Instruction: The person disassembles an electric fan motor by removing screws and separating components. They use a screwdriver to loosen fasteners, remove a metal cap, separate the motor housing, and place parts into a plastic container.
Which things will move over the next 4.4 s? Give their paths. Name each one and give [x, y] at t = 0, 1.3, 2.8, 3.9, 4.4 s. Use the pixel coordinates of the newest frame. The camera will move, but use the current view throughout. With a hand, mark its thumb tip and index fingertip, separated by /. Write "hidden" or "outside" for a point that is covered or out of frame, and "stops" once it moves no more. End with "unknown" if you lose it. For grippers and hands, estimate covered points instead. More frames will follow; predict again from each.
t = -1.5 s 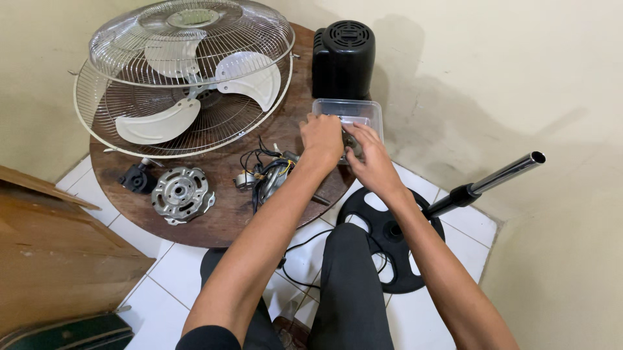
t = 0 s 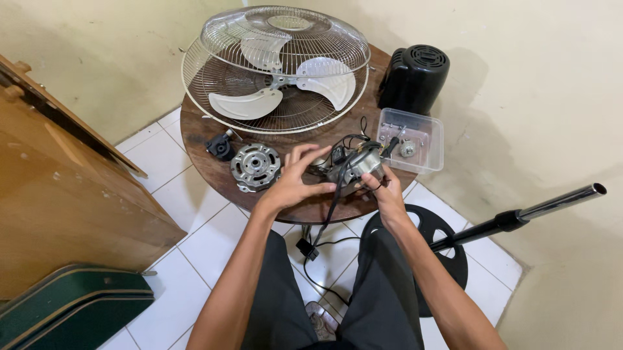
copper-wound motor stator: [366, 162] [361, 174] [371, 172] [361, 172] [357, 172]
silver motor end housing: [348, 170] [341, 171] [314, 161] [302, 171] [308, 172]
black power cord with wiring: [336, 197] [338, 163] [337, 162] [322, 189] [322, 189]
left hand: [332, 192]/[326, 152] [360, 182]/[348, 147] [338, 177]/[304, 145] [316, 187]/[306, 175] [303, 158]/[305, 147]
right hand: [364, 173]/[364, 169] [341, 204]/[361, 152] [350, 194]/[378, 145] [343, 191]/[370, 152] [341, 188]/[362, 153]

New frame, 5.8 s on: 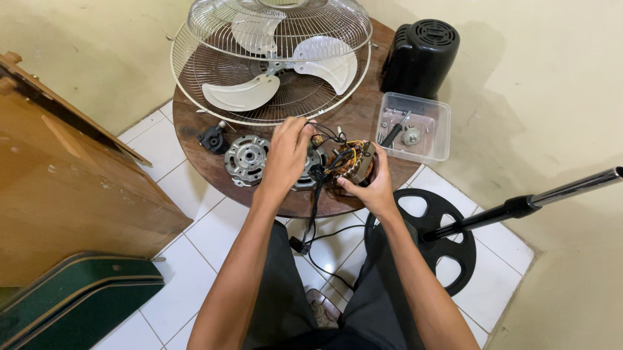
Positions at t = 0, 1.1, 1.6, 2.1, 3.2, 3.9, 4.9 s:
small round oscillation motor: [313, 142] [320, 156] [313, 162] [322, 170] [303, 176] [324, 132] [330, 145]
left hand: [312, 125]/[309, 123] [305, 127]/[317, 130] [325, 171]/[327, 151] [300, 161]/[321, 155] [285, 165]/[309, 145] [335, 141]/[328, 118] [322, 187]/[315, 175]
right hand: [340, 181]/[365, 142] [339, 180]/[365, 142] [340, 180]/[366, 142] [343, 179]/[367, 140] [342, 178]/[367, 139] [342, 178]/[367, 139] [354, 165]/[372, 141]

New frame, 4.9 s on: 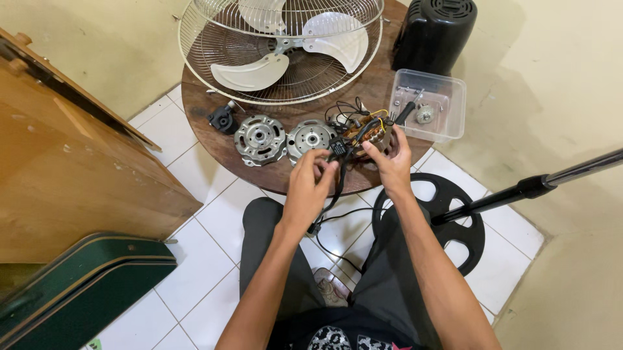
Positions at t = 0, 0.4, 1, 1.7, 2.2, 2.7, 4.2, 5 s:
copper-wound motor stator: [374, 135] [372, 133] [366, 133] [364, 141] [390, 153] [411, 157] [365, 162] [395, 172]
metal rotor with shaft: hidden hidden hidden hidden [387, 173] [403, 178] [360, 162] [364, 174]
black power cord with wiring: [338, 156] [336, 154] [323, 131] [317, 134] [349, 135] [368, 148] [328, 214] [328, 214]
left hand: [333, 165]/[326, 154] [335, 170]/[335, 162] [345, 152]/[334, 136] [341, 166]/[335, 138] [357, 170]/[360, 141] [395, 215]/[369, 156] [336, 180]/[337, 175] [356, 182]/[351, 171]
right hand: [366, 145]/[384, 121] [366, 145]/[383, 122] [362, 150]/[384, 121] [348, 159]/[369, 127] [419, 152]/[389, 138] [463, 158]/[399, 142] [374, 207]/[389, 138] [398, 162]/[397, 120]

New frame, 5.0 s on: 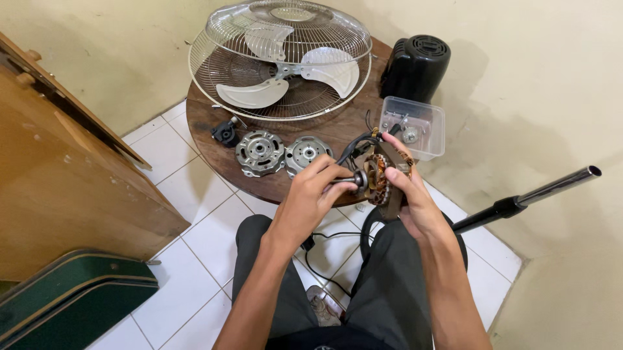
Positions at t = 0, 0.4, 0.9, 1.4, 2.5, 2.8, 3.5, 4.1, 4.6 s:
copper-wound motor stator: [386, 179] [400, 182] [406, 190] [400, 188] [382, 187] [383, 186] [375, 189] [365, 176] [368, 170]
metal rotor with shaft: [360, 180] [394, 178] [404, 186] [396, 183] [374, 183] [375, 183] [365, 187] [354, 178] [337, 185]
black power cord with wiring: [349, 150] [346, 151] [352, 151] [338, 167] hidden hidden [346, 180] stops
left hand: [354, 186]/[349, 176] [354, 150]/[359, 142] [338, 157]/[344, 155] [337, 181]/[340, 176] [373, 183]/[372, 169] [373, 191]/[376, 174] [360, 193]/[361, 184] [342, 182]/[341, 172] [321, 184]/[326, 177]
right hand: [390, 168]/[386, 136] [438, 161]/[391, 147] [446, 167]/[386, 165] [438, 166]/[383, 168] [414, 164]/[372, 164] [422, 160]/[372, 161] [407, 162]/[369, 165] [361, 195]/[379, 155] [356, 192]/[382, 145]

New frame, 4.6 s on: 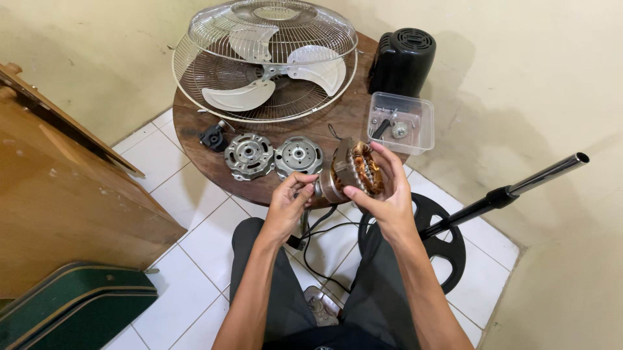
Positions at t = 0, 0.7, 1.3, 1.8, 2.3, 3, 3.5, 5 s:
copper-wound motor stator: [358, 170] [393, 168] [399, 166] [394, 161] [381, 166] [382, 164] [384, 163] [391, 162]
metal rotor with shaft: [329, 186] [315, 160] [335, 148] [338, 142] [339, 134] [345, 137] [333, 131] [324, 129]
left hand: [313, 186]/[317, 179] [296, 172]/[300, 177] [319, 161]/[316, 152] [328, 150]/[322, 146] [335, 138]/[332, 134] [329, 151]/[328, 141] [314, 143]/[321, 136] [323, 146]/[312, 138]
right hand: [346, 192]/[371, 144] [422, 163]/[385, 149] [424, 161]/[394, 150] [416, 153]/[388, 149] [388, 158]/[384, 146] [397, 153]/[384, 151] [400, 151]/[384, 152] [413, 149]/[386, 149]

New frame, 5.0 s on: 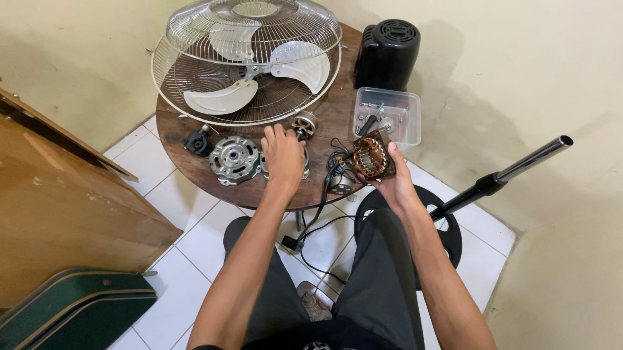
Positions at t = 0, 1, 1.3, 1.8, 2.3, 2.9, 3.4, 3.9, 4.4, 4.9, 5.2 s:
copper-wound motor stator: [373, 157] [378, 156] [378, 154] [379, 153] [379, 154] [368, 157] [353, 156] [349, 158] [349, 150] [354, 157] [354, 151]
metal rotor with shaft: [304, 126] [372, 99] [377, 98] [375, 102] [375, 100] [370, 104] stops
black power cord with wiring: [327, 179] [327, 179] [327, 179] [327, 179] [327, 179] [338, 163] [330, 171] [325, 170] [312, 155] stops
left hand: [304, 144]/[292, 137] [360, 111]/[356, 112] [360, 108]/[359, 103] [347, 104]/[362, 94] [345, 108]/[363, 94] [337, 165]/[336, 149] [327, 181]/[326, 168] [319, 181]/[319, 168] [305, 160]/[307, 148] [303, 151]/[305, 143] [312, 155]/[312, 148]
right hand: [394, 143]/[369, 145] [404, 144]/[396, 134] [404, 142]/[396, 132] [405, 140]/[397, 131] [405, 142]/[375, 142] [386, 148]/[373, 147] [363, 147]/[364, 150] [360, 144]/[349, 154] [369, 132]/[350, 142] [367, 134]/[355, 139] [369, 128]/[353, 137]

